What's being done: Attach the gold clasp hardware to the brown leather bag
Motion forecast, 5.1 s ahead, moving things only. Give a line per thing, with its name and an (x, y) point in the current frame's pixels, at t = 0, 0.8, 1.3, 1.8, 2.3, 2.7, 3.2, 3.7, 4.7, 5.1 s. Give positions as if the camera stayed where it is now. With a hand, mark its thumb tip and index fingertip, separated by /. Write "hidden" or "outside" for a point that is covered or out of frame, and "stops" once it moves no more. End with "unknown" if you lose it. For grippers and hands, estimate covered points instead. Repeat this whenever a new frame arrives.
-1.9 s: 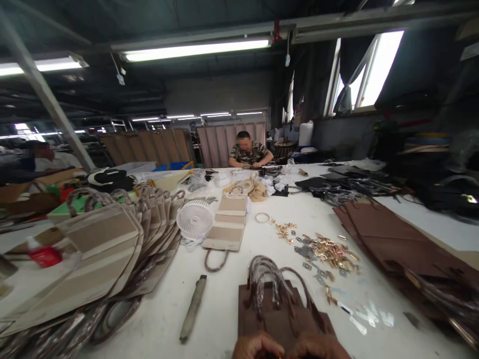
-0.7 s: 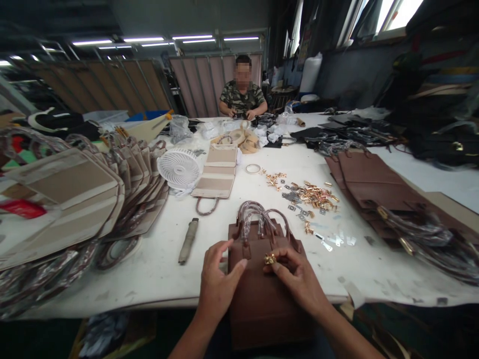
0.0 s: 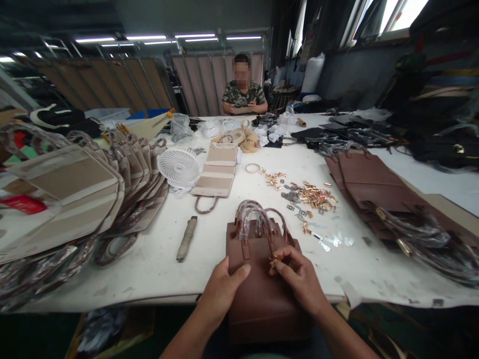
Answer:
brown leather bag panel with handles: (266, 289) (305, 299) (326, 335) (340, 332) (280, 322) (286, 281) (264, 271) (267, 256) (270, 260) (272, 260)
gold twist-lock clasp: (274, 263) (290, 325) (276, 312) hidden hidden hidden (257, 222) (263, 211) (252, 212) (256, 214)
left hand: (250, 265)/(251, 250) (291, 305)/(297, 281) outside/(319, 334) outside/(273, 357) (231, 245)/(242, 218) (237, 221)/(229, 207) (239, 228)/(232, 217) (244, 215)/(248, 211) (243, 219)/(249, 215) (244, 219)/(249, 216)
right hand: (276, 260)/(275, 261) (299, 323)/(293, 318) (288, 311)/(272, 308) unknown

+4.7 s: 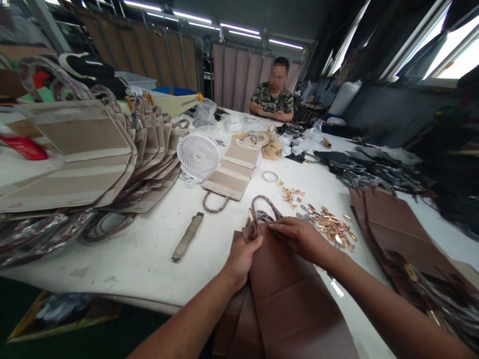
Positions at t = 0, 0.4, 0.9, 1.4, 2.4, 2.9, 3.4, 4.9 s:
brown leather bag panel with handles: (290, 297) (292, 298) (294, 298) (294, 298) (294, 296) (295, 297) (298, 303) (297, 306)
gold twist-lock clasp: (271, 228) (275, 231) (272, 230) (271, 231) (272, 232) (272, 235) hidden (281, 238)
left hand: (265, 236)/(268, 231) (265, 235)/(267, 231) (265, 235)/(267, 229) (264, 235)/(267, 229) (265, 236)/(267, 231) (266, 237)/(268, 232) (268, 237)/(267, 228) (262, 242)/(258, 237)
right hand: (279, 233)/(267, 228) (278, 233)/(270, 228) (278, 234)/(278, 237) (276, 234)/(277, 236) (277, 235)/(277, 239) (276, 237)/(276, 240) (273, 235)/(272, 236) (333, 244)/(331, 242)

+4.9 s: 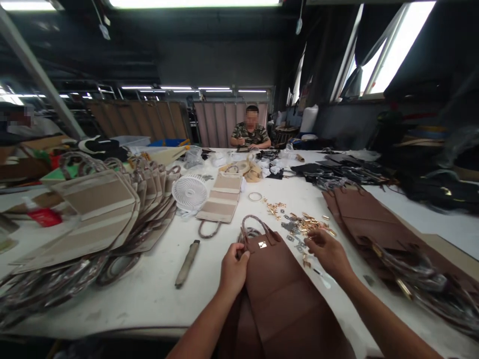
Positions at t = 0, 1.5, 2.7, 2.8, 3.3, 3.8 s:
brown leather bag panel with handles: (283, 299) (269, 311) (274, 308) (272, 309) (274, 295) hidden
gold twist-lock clasp: (263, 244) (253, 254) (257, 251) (257, 252) (257, 247) hidden
small gold strap fitting: (308, 237) (240, 263) (240, 258) (240, 258) (242, 259) hidden
left hand: (248, 251)/(245, 248) (234, 263)/(238, 257) (233, 260)/(237, 255) (233, 260)/(236, 255) (236, 255)/(235, 252) unknown
right hand: (303, 239)/(304, 239) (243, 267)/(242, 266) (243, 265)/(240, 263) (242, 265)/(239, 265) (270, 248)/(267, 246) (333, 240)/(327, 236)

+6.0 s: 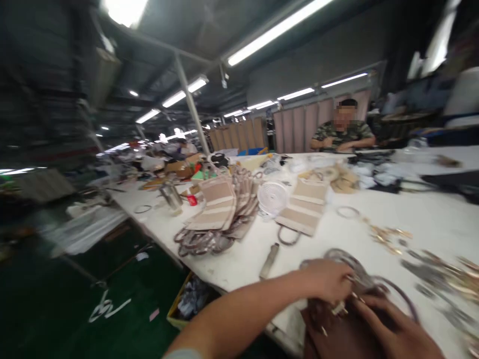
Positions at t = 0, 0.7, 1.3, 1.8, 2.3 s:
brown leather bag panel with handles: (358, 337) outside outside (321, 296) (351, 335)
small gold strap fitting: (335, 311) (330, 303) (322, 314) hidden hidden
small gold strap fitting: (356, 296) (371, 283) (352, 289) hidden hidden
left hand: (347, 286)/(349, 287) (361, 282)/(350, 283) (350, 289)/(350, 292) (354, 310)/(353, 302) (352, 309)/(355, 305)
right hand: (354, 304)/(350, 294) (378, 286)/(376, 291) (371, 306)/(364, 307) unknown

